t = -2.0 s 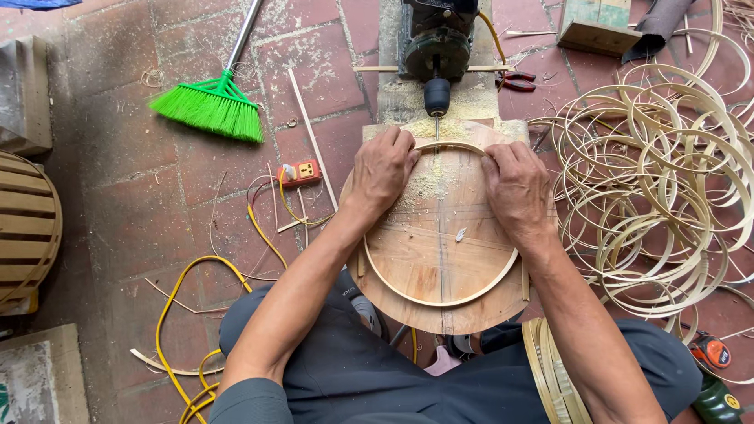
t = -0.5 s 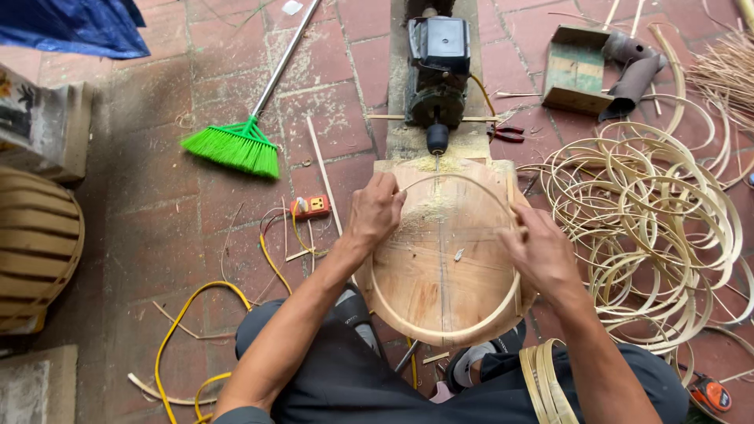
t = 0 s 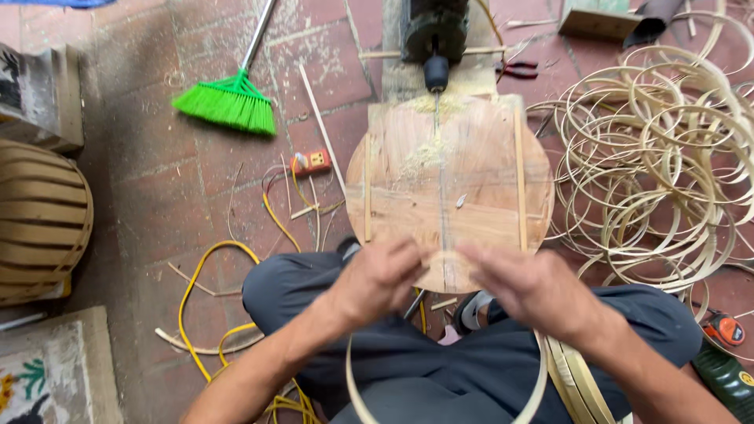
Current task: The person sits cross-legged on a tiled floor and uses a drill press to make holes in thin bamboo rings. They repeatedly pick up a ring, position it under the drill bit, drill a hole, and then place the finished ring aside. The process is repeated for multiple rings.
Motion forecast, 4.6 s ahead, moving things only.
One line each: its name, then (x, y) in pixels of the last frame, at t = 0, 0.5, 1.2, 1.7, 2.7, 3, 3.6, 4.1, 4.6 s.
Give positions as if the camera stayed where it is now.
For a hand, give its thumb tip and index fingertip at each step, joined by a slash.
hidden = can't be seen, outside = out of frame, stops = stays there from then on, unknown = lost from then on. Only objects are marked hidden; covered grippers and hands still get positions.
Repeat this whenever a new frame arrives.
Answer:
thin bamboo ring: (447, 347) (452, 386) (455, 319) (475, 232) (449, 200) stops
left hand: (422, 265)/(436, 243) (417, 313)/(446, 289) (416, 283)/(429, 252) (374, 201)/(383, 180) (411, 141)/(399, 138) stops
right hand: (478, 270)/(463, 240) (486, 330)/(467, 301) (499, 297)/(487, 252) (546, 203)/(552, 178) (490, 143)/(497, 137) (490, 144)/(497, 141) stops

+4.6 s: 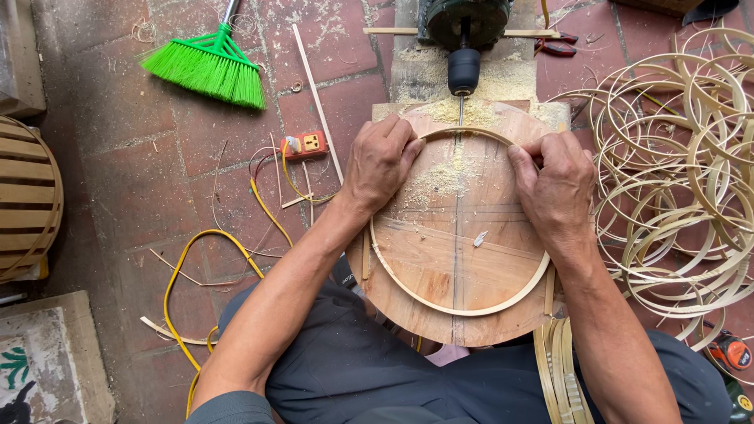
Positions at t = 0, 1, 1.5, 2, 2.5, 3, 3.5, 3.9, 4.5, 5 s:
thin bamboo ring: (461, 220) (485, 225) (460, 215) (455, 220) (457, 219) (459, 220) (454, 224) (454, 212) (455, 202) (453, 209)
left hand: (422, 142)/(407, 143) (418, 161)/(393, 150) (420, 142)/(408, 142) (413, 150)/(401, 151) (410, 152)/(398, 154) (413, 148)/(401, 153) (401, 144)/(395, 148) (413, 140)/(398, 126) (414, 133)/(403, 135) (412, 135)/(401, 137)
right hand: (512, 150)/(527, 156) (561, 186)/(567, 172) (530, 162)/(536, 150) (518, 163)/(532, 167) (520, 155)/(533, 162) (524, 154)/(538, 162) (527, 191)/(554, 163) (532, 175)/(536, 165) (513, 156)/(525, 163) (516, 157)/(528, 163)

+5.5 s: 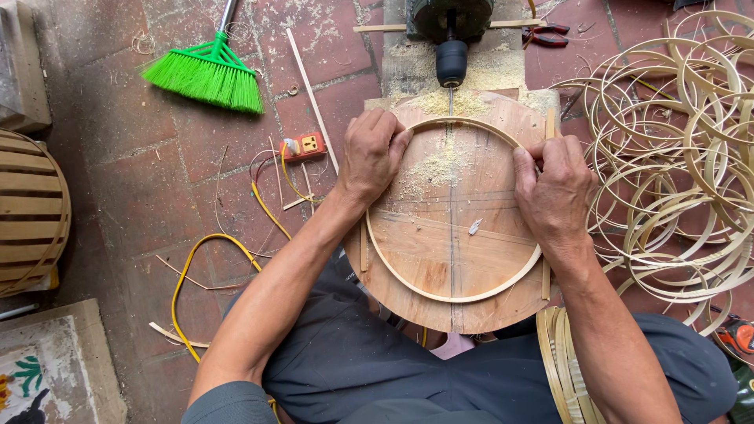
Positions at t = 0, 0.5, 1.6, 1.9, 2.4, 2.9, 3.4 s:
thin bamboo ring: (455, 210) (454, 210) (482, 292) (487, 298) (605, 365) hidden hidden
left hand: (410, 132)/(397, 135) (411, 132)/(397, 137) (454, 198)/(458, 183) (459, 207)/(465, 193) (514, 277)/(554, 266) (553, 402)/(589, 398) (571, 384)/(594, 355)
right hand: (518, 153)/(534, 160) (521, 153)/(534, 161) (576, 261)/(581, 224) (580, 266)/(575, 229) (720, 380)/outside outside/(753, 423) outside

